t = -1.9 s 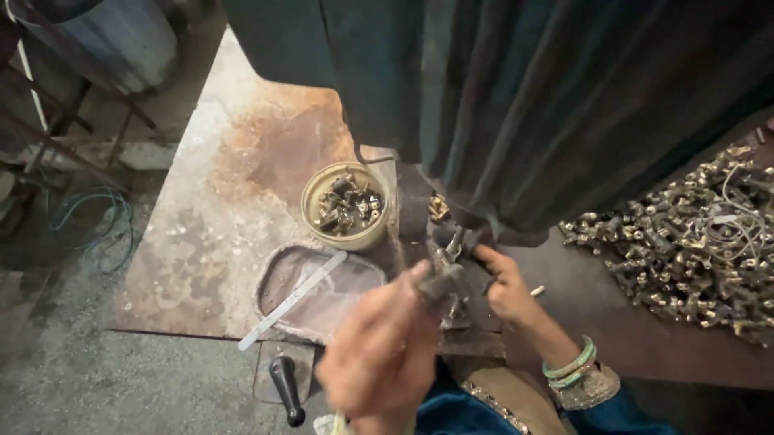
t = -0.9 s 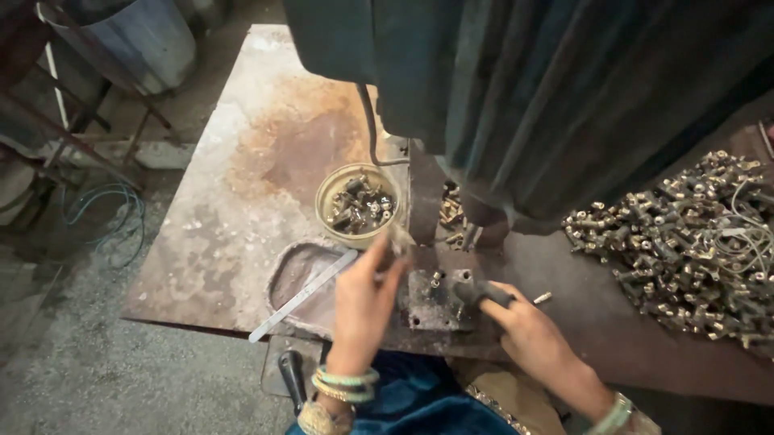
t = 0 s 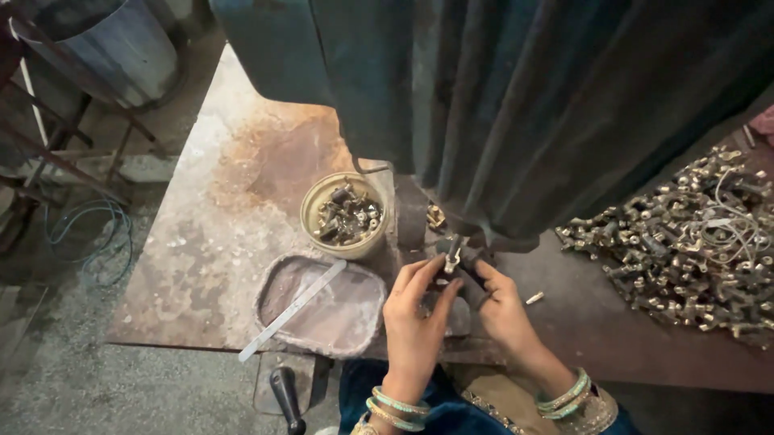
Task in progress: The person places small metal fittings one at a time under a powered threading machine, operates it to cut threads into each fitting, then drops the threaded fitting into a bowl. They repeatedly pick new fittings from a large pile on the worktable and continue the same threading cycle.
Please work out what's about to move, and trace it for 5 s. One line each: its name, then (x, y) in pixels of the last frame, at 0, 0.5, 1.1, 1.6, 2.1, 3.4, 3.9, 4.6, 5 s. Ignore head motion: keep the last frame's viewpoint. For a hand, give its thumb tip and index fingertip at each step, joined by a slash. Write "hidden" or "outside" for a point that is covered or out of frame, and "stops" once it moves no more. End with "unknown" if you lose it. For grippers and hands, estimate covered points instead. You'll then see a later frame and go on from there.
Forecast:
black lever handle with metal link: (468, 268) (455, 269) (453, 255) (465, 246) (457, 253) (462, 256) (457, 264) (460, 258) (461, 254)
small dark brass fitting: hidden hidden (538, 294) (461, 304) (448, 287) (355, 328) (422, 331) (427, 299) (402, 315)
left hand: (457, 284)/(442, 254) (495, 330)/(499, 311) (544, 299)/(534, 281) (443, 332)/(463, 303) (460, 314)/(463, 295) (360, 338)/(361, 329) (428, 336)/(422, 329) (421, 307)/(420, 286) (415, 324)/(402, 302)
right hand: (457, 281)/(448, 257) (464, 285)/(470, 251) (475, 279)/(462, 241) (453, 258)/(434, 248) (450, 267)/(430, 252) (465, 289)/(440, 257) (454, 276)/(441, 260) (463, 284)/(447, 257) (461, 281)/(440, 258)

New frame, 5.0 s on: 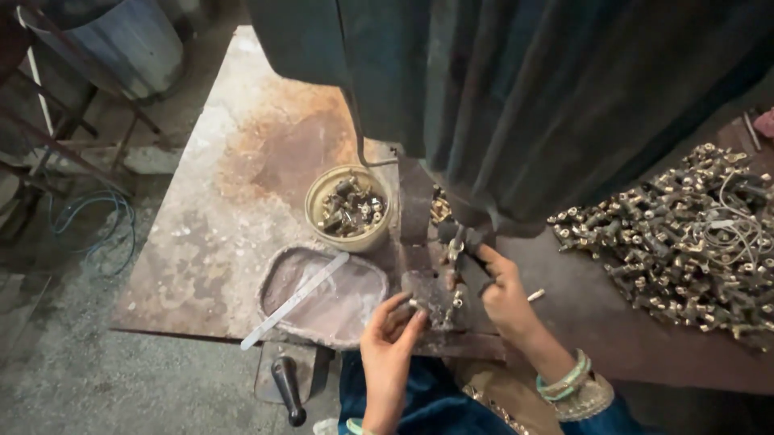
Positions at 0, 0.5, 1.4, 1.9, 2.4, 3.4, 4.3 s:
black lever handle with metal link: (469, 249) (468, 256) (464, 293) (478, 262) (461, 251) (466, 252) (462, 259)
small dark brass fitting: (408, 307) (427, 266) hidden hidden hidden hidden hidden
small dark brass fitting: hidden hidden hidden hidden hidden (461, 307) (364, 317)
left hand: (420, 316)/(408, 294) (426, 286)/(394, 247) (390, 268)/(383, 246) (463, 266)/(453, 241) (553, 254)/(571, 221) (454, 337)/(476, 304) (367, 327)/(377, 310)
right hand: (468, 275)/(449, 252) (480, 285)/(455, 248) (486, 319)/(460, 298) (465, 275)/(459, 252) (466, 280)/(446, 256) (461, 266)/(443, 256) (474, 289)/(453, 259)

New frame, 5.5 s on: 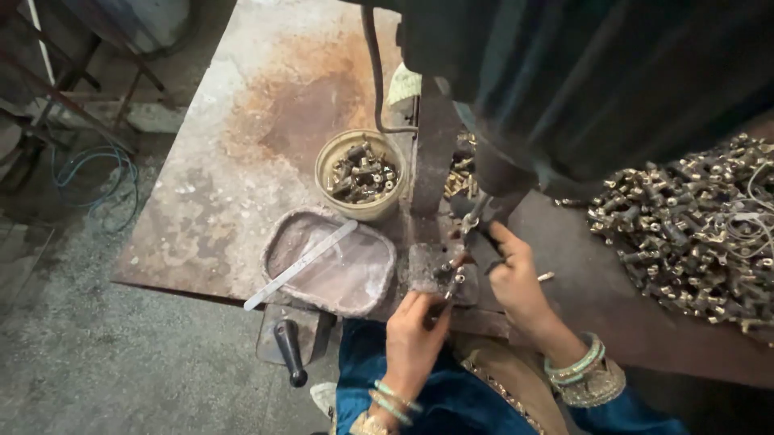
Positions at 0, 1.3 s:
small dark brass fitting: (441, 303) (415, 283)
left hand: (445, 313)/(440, 303) (431, 294)/(421, 270)

